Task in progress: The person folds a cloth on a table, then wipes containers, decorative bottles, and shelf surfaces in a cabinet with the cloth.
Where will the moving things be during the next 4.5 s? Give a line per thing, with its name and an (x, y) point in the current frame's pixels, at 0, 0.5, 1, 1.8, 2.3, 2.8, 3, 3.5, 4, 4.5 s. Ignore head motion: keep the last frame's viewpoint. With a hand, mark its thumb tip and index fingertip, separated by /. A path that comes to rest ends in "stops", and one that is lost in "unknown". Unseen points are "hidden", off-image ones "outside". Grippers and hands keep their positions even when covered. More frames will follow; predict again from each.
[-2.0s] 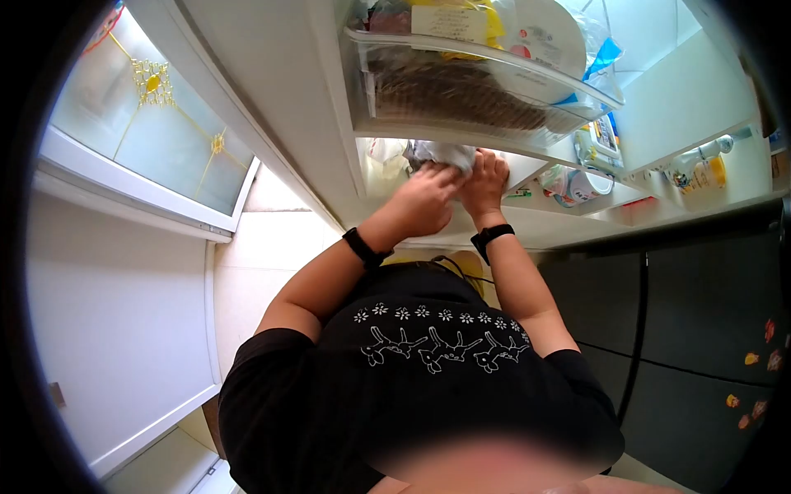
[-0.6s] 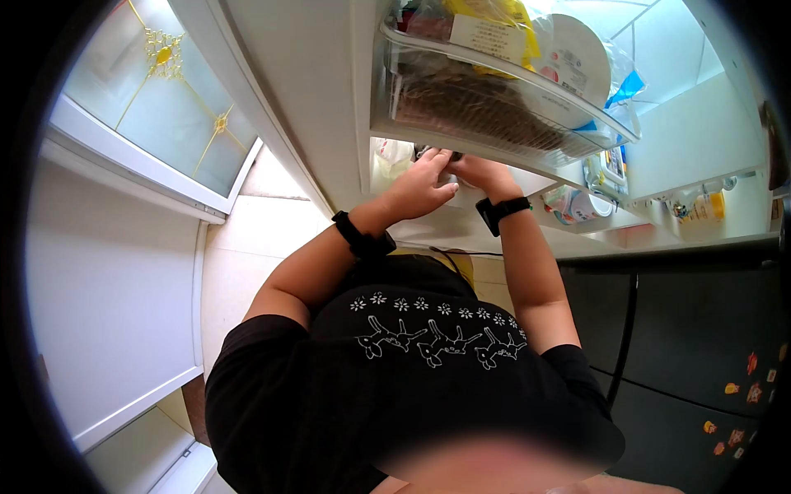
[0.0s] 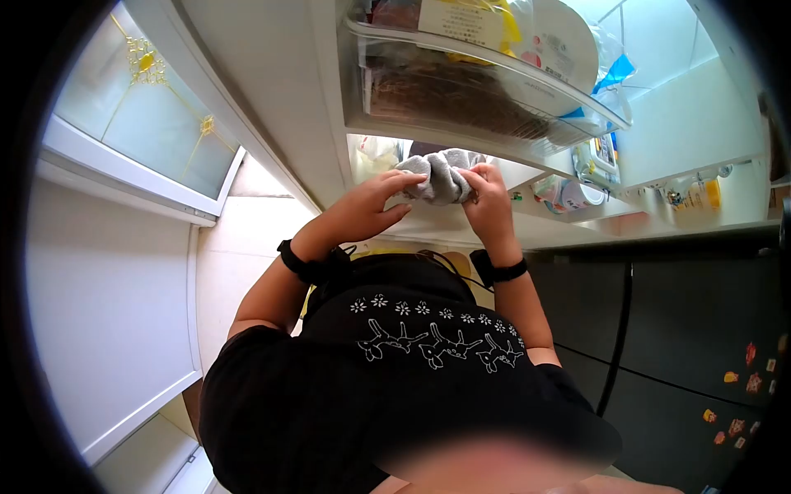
gray cleaning cloth: (440, 175) (422, 175) (420, 170) (431, 166) (424, 161) stops
left hand: (407, 209)/(426, 179) (411, 196)/(407, 175) (421, 212)/(417, 169) (428, 196)/(419, 177) (422, 197)/(420, 181) (419, 194)/(418, 173) (422, 191)/(420, 174) (427, 188)/(425, 175) stops
right hand: (466, 191)/(460, 170) (441, 194)/(435, 170) (427, 171)/(426, 147) (430, 170)/(432, 148) (425, 168)/(428, 147) (425, 168)/(421, 152) (420, 159)/(416, 140) (422, 161)/(413, 141) (429, 161)/(415, 139) (423, 164)/(434, 162)

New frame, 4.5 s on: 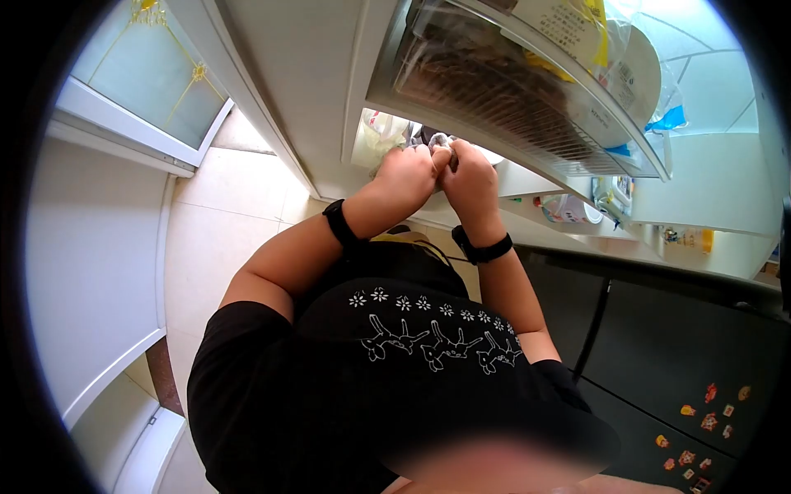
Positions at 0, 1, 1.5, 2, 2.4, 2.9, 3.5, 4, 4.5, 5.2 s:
gray cleaning cloth: (439, 148) (440, 153) (462, 167) (444, 143) (442, 139) (444, 140) (448, 135) (451, 144) (453, 163) (450, 150)
left hand: (436, 172)/(439, 162) (431, 169)/(433, 162) (443, 187)/(454, 165) (439, 175)/(449, 145) (442, 172)/(449, 143) (443, 171)/(451, 144) (441, 169)/(453, 142) (436, 176)/(451, 154) (430, 182)/(445, 161) (434, 178)/(445, 165)
right hand: (437, 152)/(448, 151) (443, 156)/(448, 140) (464, 172)/(474, 152) (456, 142)/(460, 137) (457, 142)/(459, 141) (456, 143)/(462, 140) (457, 140)/(462, 140) (456, 145)/(467, 139) (452, 166)/(473, 153) (449, 161)/(463, 142)

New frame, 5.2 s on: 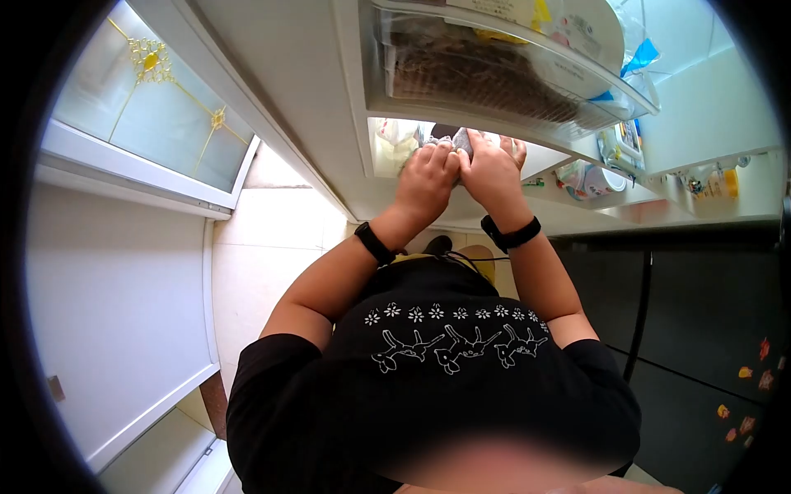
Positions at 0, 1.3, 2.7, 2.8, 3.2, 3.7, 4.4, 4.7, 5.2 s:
gray cleaning cloth: (459, 144) (466, 166) (452, 151) (451, 150) (452, 161) (449, 169) (450, 153) (456, 154) (456, 168)
left hand: (449, 173)/(457, 158) (439, 189)/(455, 171) (447, 180)/(453, 166) (448, 183)/(453, 169) (438, 177)/(445, 163) (431, 172)/(433, 160) (446, 172)/(440, 140) (441, 173)/(442, 158) (438, 181)/(441, 149)
right hand: (460, 155)/(470, 135) (479, 160)/(481, 153) (461, 153)/(454, 155) (466, 152)/(458, 153) (466, 142)/(463, 131) (432, 139)/(441, 131) (463, 143)/(465, 130) (461, 150)/(475, 134) (445, 140)/(452, 132)

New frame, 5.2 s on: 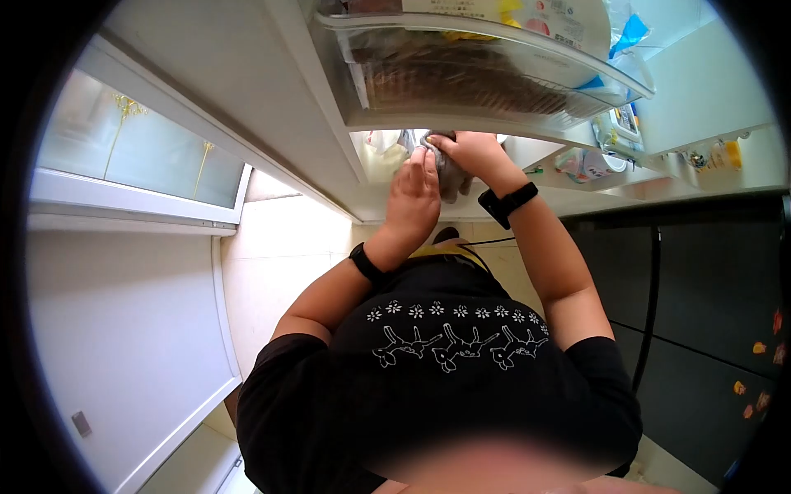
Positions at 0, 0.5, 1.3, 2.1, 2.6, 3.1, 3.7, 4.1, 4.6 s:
gray cleaning cloth: (449, 167) (448, 165) (441, 151) (445, 151) (449, 160) (447, 152) (446, 151) (463, 152) (457, 172)
left hand: (432, 182)/(430, 151) (438, 177)/(434, 158) (422, 167)/(425, 160) (436, 191)/(442, 158) (433, 176)/(440, 143) (431, 179)/(434, 164) (435, 185)/(449, 157) (446, 201)/(463, 179) (431, 194)/(446, 170)
right hand: (435, 139)/(441, 130) (433, 139)/(435, 125) (448, 139)/(461, 123) (438, 148)/(445, 123) (443, 129)/(445, 121) (435, 147)/(440, 123) (456, 131)/(456, 124) (473, 153)/(463, 138) (467, 160)/(460, 144)

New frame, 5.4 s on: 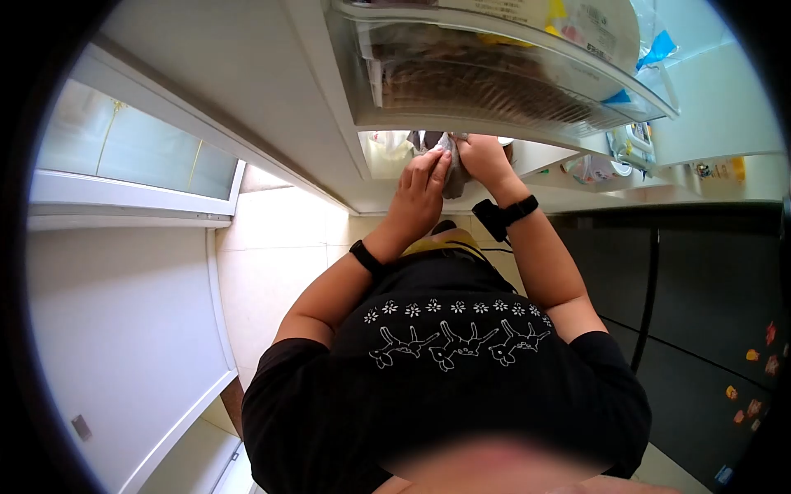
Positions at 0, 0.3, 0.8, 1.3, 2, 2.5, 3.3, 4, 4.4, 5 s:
gray cleaning cloth: (451, 163) (462, 148) (452, 151) (448, 160) (455, 167) (451, 166) (456, 168) (450, 153) stops
left hand: (435, 183)/(448, 156) (441, 194)/(466, 173) (438, 189)/(458, 167) (433, 180)/(441, 146) (442, 187)/(445, 152) (439, 187)/(446, 151) (440, 187)/(449, 150) (436, 187)/(454, 155) (426, 190)/(438, 156) (434, 164)/(435, 132)
right hand: (451, 138)/(449, 130) (454, 152)/(453, 138) (437, 148)/(443, 144) (446, 131)/(446, 126) (435, 136)/(437, 131) (436, 133)/(436, 125) (446, 133)/(443, 129) (452, 130)/(456, 124) (456, 150)/(464, 133) (452, 127)/(455, 124)

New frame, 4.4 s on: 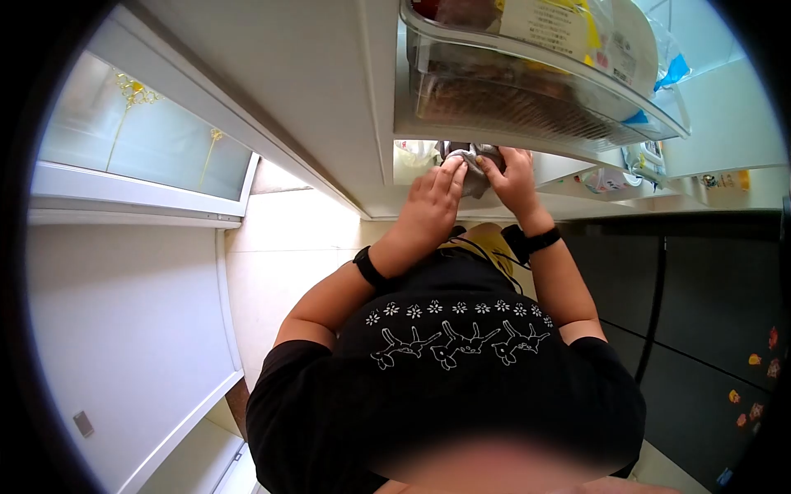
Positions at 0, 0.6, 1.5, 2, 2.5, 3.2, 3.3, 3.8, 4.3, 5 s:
gray cleaning cloth: (471, 170) (473, 167) (479, 189) (497, 169) (479, 162) (477, 160) (477, 160) (478, 158) (476, 157) (508, 216)
left hand: (450, 197)/(463, 164) (457, 172)/(459, 141) (444, 209)/(462, 201) (474, 192)/(486, 158) (460, 173)/(466, 157) (472, 172)/(471, 163) (466, 171)/(470, 160) (466, 174)/(472, 162) (468, 171)/(473, 156) (477, 232)/(493, 220)
right hand: (479, 159)/(487, 143) (473, 136)/(475, 133) (506, 194)/(519, 172) (515, 175)/(528, 159) (493, 174)/(490, 176) (493, 167)/(490, 147) (495, 173)/(490, 154) (494, 167)/(490, 147) (492, 161)/(482, 147) (521, 231)/(524, 199)

